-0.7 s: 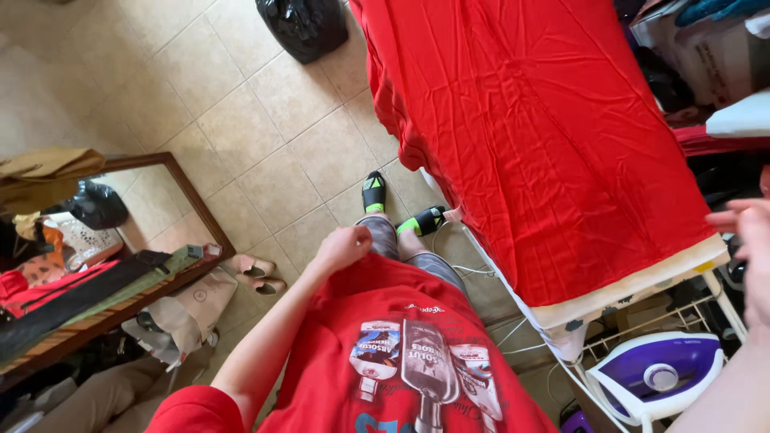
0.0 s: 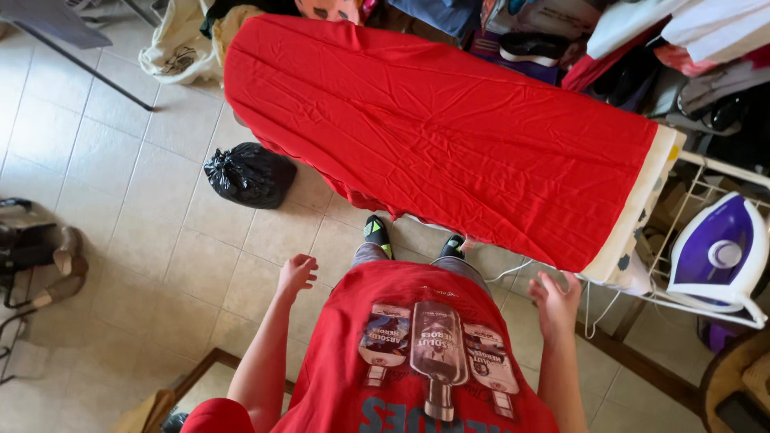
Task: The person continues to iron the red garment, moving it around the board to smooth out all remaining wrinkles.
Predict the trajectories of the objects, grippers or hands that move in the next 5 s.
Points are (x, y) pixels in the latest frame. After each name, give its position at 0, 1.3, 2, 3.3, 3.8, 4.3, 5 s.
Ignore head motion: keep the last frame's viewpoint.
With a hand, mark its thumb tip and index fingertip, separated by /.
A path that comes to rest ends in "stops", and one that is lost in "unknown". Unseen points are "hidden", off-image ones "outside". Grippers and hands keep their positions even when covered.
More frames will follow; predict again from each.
red garment: (439, 138) (443, 147) (444, 142) (437, 147) (428, 146) (402, 126) (404, 131)
left hand: (316, 261)/(316, 263) (333, 262)/(332, 264) (285, 167)/(257, 150) (247, 150)/(253, 149) (227, 40)/(238, 44) (236, 27)/(244, 30) (233, 24)/(235, 29)
right hand: (544, 273)/(562, 271) (540, 294)/(541, 300) (552, 280)/(561, 277) (475, 253)/(474, 265) (467, 263)/(465, 266) (508, 260)/(491, 263) (524, 270)/(491, 272)

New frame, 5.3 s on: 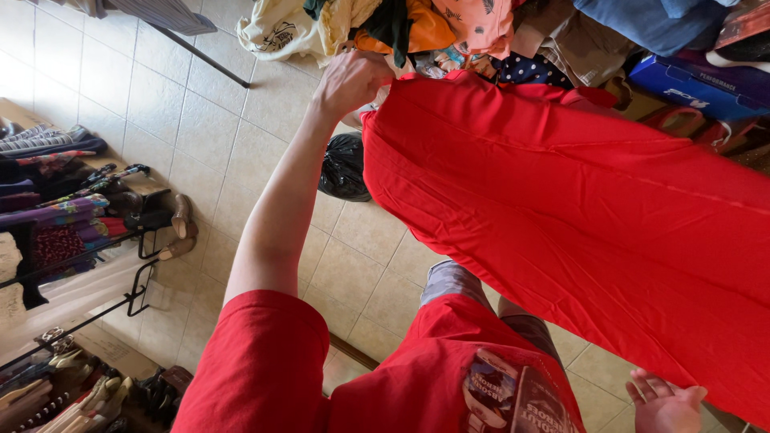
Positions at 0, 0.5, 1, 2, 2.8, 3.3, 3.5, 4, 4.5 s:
red garment: (592, 225) (595, 226) (597, 231) (616, 240) (609, 214) (603, 226) (603, 223) (627, 239) (604, 216)
left hand: (370, 70)/(390, 81) (359, 60)/(372, 64) (358, 71)/(366, 76) (430, 243)/(423, 245) (444, 247)/(431, 238) (501, 302)/(497, 298) (506, 314)/(501, 310) (506, 360)/(505, 355) (499, 380)/(498, 376)
right hand: (706, 392)/(647, 373) (707, 392)/(650, 375) (705, 391)/(655, 376) (694, 397)/(682, 385) (748, 423)/outside (761, 426)/(760, 429) (756, 419)/(754, 424) outside outside

